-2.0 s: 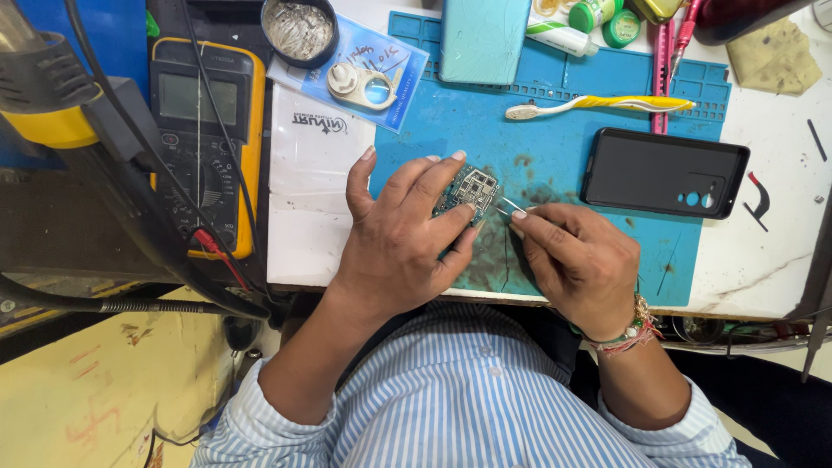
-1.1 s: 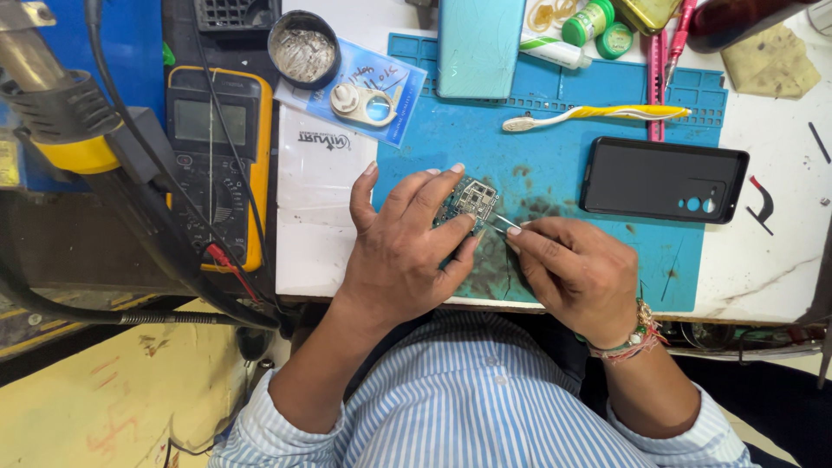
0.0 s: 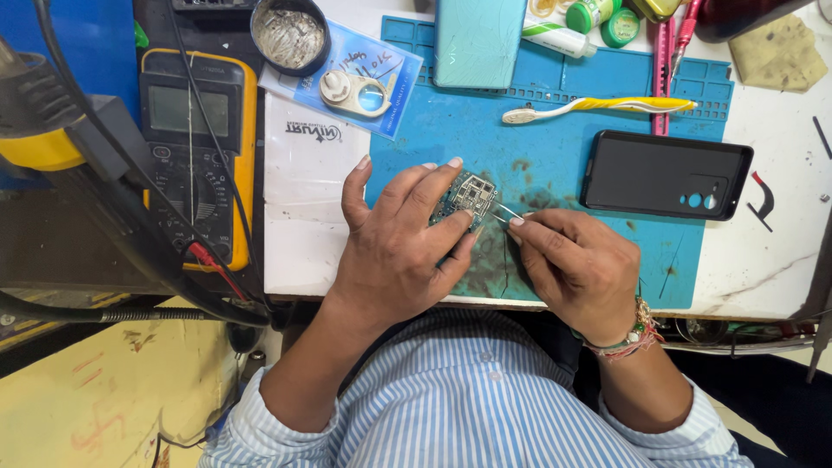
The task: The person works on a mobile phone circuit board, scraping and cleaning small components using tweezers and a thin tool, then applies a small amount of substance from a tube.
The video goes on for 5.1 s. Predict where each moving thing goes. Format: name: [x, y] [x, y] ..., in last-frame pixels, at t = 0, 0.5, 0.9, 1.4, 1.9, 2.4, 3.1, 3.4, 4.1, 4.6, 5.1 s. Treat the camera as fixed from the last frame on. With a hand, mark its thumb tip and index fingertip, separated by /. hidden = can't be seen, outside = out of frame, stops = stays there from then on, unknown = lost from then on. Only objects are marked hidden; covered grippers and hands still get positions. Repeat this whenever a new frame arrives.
curved metal tweezers: [515, 217] [512, 217] [512, 217] [511, 220] [510, 221] [511, 222] [512, 223] [513, 222] [504, 255] [534, 223] [526, 221]
left hand: [472, 239]/[463, 219] [472, 240]/[463, 219] [472, 241]/[463, 222] [471, 243]/[462, 224] [472, 243]/[462, 224] [471, 244]/[461, 228] [473, 245]/[462, 226] [473, 243]/[464, 226] [470, 256]/[480, 237] [488, 249]/[466, 234] [485, 247]/[473, 215]
right hand: [519, 238]/[516, 220] [520, 238]/[515, 219] [521, 240]/[516, 221] [519, 241]/[514, 224] [519, 242]/[515, 224] [519, 243]/[514, 227] [520, 244]/[516, 225] [522, 244]/[516, 225] [519, 268]/[513, 255] [540, 239]/[544, 216] [540, 231]/[544, 221]

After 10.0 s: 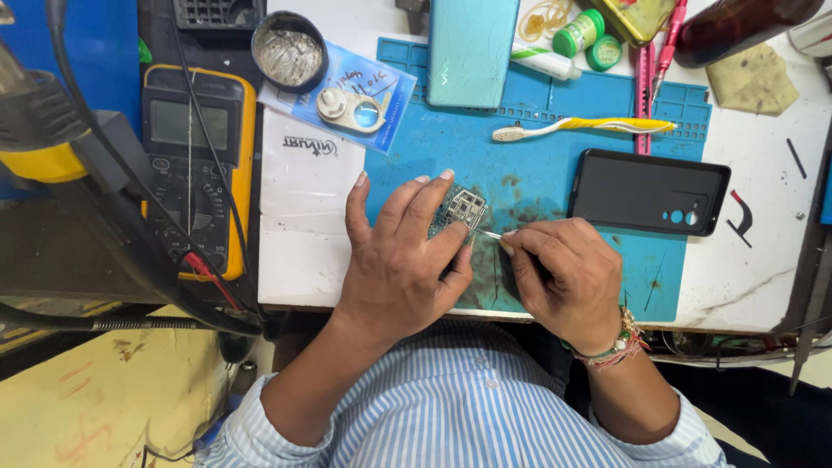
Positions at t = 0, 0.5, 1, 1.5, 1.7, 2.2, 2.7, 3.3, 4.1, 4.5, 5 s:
curved metal tweezers: [497, 235] [493, 252] [515, 227] [504, 238] stops
right hand: [509, 242]/[513, 236] [507, 263]/[510, 252] [521, 241]/[524, 219] [520, 250]/[519, 238] stops

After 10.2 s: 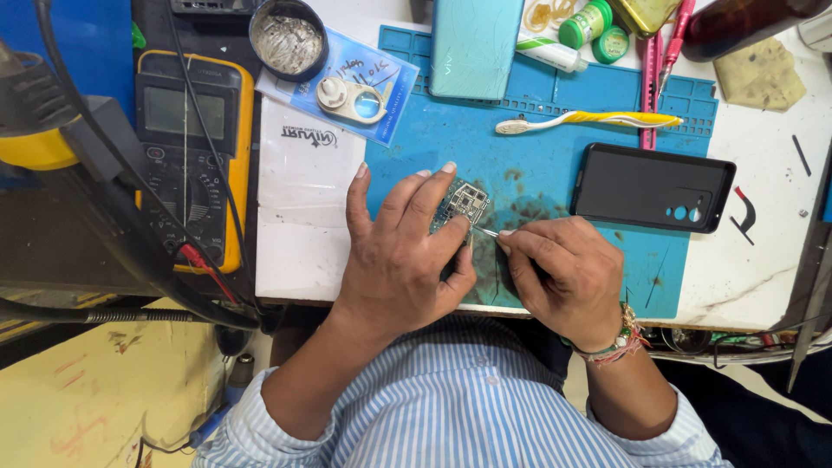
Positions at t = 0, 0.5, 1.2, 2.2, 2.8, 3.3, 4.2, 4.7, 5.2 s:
curved metal tweezers: [494, 234] [493, 233] [492, 233] [492, 235] [492, 234] [493, 233] [539, 239] [565, 176] [513, 238]
right hand: [510, 243]/[506, 234] [509, 244]/[505, 234] [509, 243]/[505, 233] [509, 244]/[504, 235] [508, 244]/[503, 234] [509, 244]/[507, 235] [575, 211]/[535, 197] [595, 164]/[564, 143] [515, 243]/[514, 229]

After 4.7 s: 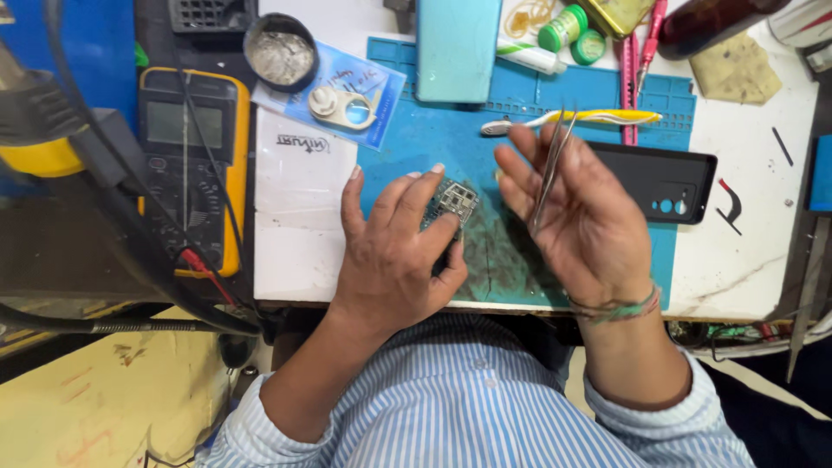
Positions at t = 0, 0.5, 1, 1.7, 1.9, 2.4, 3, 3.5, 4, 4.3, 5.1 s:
curved metal tweezers: [551, 172] [503, 238] [481, 229] [479, 231] [481, 231] [482, 232] [535, 211] [535, 211] [509, 193] [541, 204] [516, 229]
white and green tube: [530, 57] [530, 57] [530, 57] [530, 57] [530, 57] [530, 57] [530, 57] [622, 64] [437, 248] [444, 231] [447, 227]
left hand: [458, 248]/[450, 225] [458, 250]/[449, 220] [457, 249]/[449, 220] [456, 248]/[448, 221] [457, 249]/[449, 219] [456, 247]/[449, 221] [454, 257]/[448, 232] [456, 262]/[447, 222] [427, 246]/[431, 206] [419, 239]/[426, 193] [416, 230]/[428, 190]
right hand: [579, 157]/[548, 138] [504, 242]/[502, 227] [494, 243]/[492, 230] [494, 243]/[492, 229] [494, 244]/[492, 230] [496, 245]/[494, 232] [563, 138]/[584, 121] [637, 103]/[661, 86] [503, 228]/[513, 200] [528, 219]/[530, 199] [519, 249]/[522, 233]

